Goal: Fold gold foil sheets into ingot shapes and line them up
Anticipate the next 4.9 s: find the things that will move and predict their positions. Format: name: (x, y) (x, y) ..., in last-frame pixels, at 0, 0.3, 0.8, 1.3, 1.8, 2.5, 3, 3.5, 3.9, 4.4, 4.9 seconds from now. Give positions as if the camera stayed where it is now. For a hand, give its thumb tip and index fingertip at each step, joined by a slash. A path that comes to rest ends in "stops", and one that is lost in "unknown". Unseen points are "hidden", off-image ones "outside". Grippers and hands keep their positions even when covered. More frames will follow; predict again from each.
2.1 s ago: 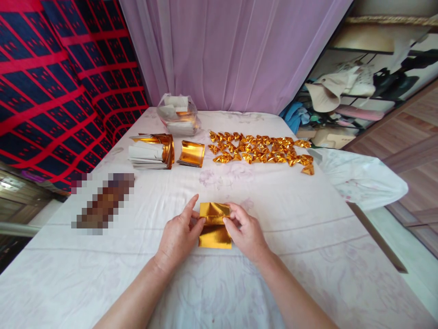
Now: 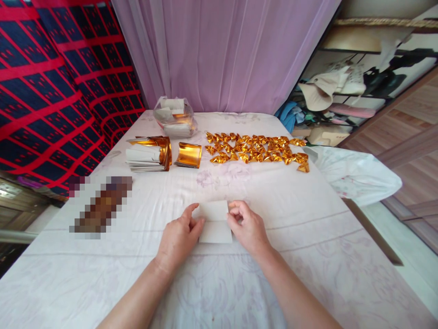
left hand: (200, 220)/(198, 206) (208, 226)/(211, 224) (216, 244)/(217, 226) (214, 235)/(217, 225) (217, 244)/(214, 223) (210, 227)/(212, 226) (207, 223)/(213, 218) (210, 231)/(217, 224) (212, 236)/(221, 223) (212, 243)/(221, 227) (212, 242)/(220, 227)
right hand: (229, 214)/(229, 208) (230, 215)/(227, 209) (230, 216)/(228, 213) (227, 240)/(218, 225) (228, 237)/(219, 226) (228, 221)/(229, 226) (229, 219)/(230, 223) stops

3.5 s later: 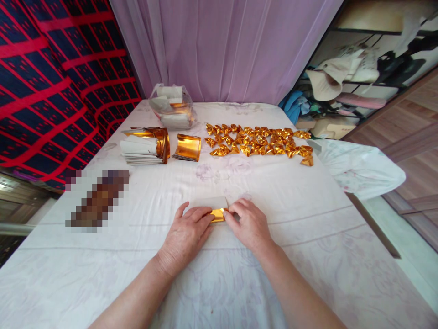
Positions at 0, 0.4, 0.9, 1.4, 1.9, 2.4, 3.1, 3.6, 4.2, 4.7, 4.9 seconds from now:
left hand: (209, 226)/(216, 218) (211, 231)/(220, 218) (211, 238)/(220, 222) (211, 237)/(219, 222) (213, 237)/(219, 222) stops

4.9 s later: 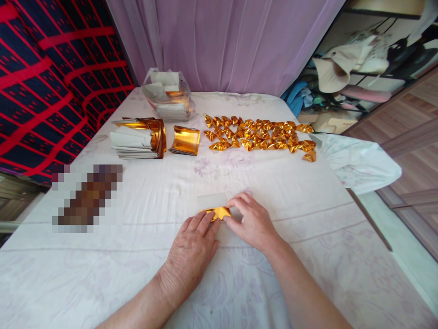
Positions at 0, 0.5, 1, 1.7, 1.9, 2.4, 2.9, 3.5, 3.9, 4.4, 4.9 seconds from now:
left hand: (215, 236)/(219, 220) (196, 213)/(195, 212) (199, 221)/(201, 212) (202, 217)/(202, 206) (203, 217)/(204, 212) (202, 213)/(204, 209) (202, 212)/(201, 215) (196, 213)/(194, 193) (213, 227)/(215, 224) (220, 241)/(219, 221) (222, 241)/(219, 220)
right hand: (230, 214)/(227, 209) (229, 215)/(227, 210) (230, 215)/(227, 210) (228, 214)/(227, 210) (229, 211)/(228, 207) (227, 209)/(229, 214) (228, 208)/(233, 216) (225, 210)/(224, 213) stops

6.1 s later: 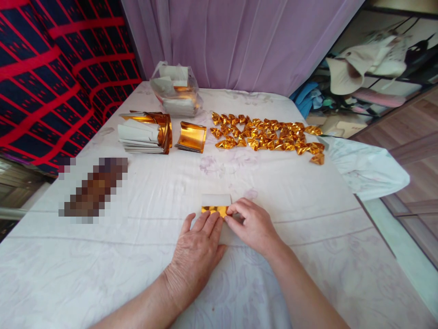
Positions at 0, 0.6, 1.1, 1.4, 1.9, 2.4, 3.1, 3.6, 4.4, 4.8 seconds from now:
left hand: (225, 241)/(223, 219) (224, 241)/(223, 219) (224, 242)/(223, 220) (224, 241)/(224, 219) (220, 246)/(223, 222) (202, 244)/(213, 222) (197, 236)/(200, 222) (207, 221)/(213, 215) (205, 213)/(207, 214) (203, 212)/(207, 212)
right hand: (229, 215)/(229, 217) (233, 217)/(231, 218) (241, 209)/(235, 208) (228, 215)/(224, 215) (227, 217)/(224, 217) (227, 218)/(225, 217) (229, 217)/(225, 218) (228, 216)/(224, 214) (220, 209)/(222, 209) (238, 209)/(237, 211)

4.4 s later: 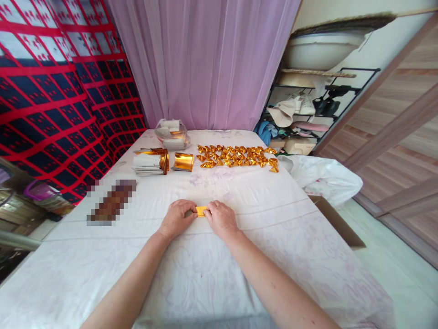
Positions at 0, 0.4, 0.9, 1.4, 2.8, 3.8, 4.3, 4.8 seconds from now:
gold foil sheet: (201, 209) (205, 208) stops
right hand: (207, 211)/(208, 211) (220, 209)/(220, 211) (208, 219)/(204, 217) (209, 220)/(206, 218) (209, 213)/(211, 218) stops

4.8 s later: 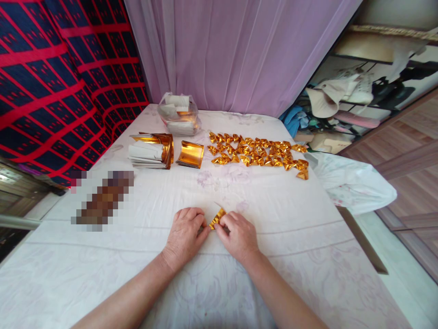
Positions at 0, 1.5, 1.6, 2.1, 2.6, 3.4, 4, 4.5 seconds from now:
left hand: (207, 226)/(205, 229) (207, 228)/(204, 230) (208, 227)/(204, 230) (207, 227)/(205, 228) (206, 235)/(216, 229) stops

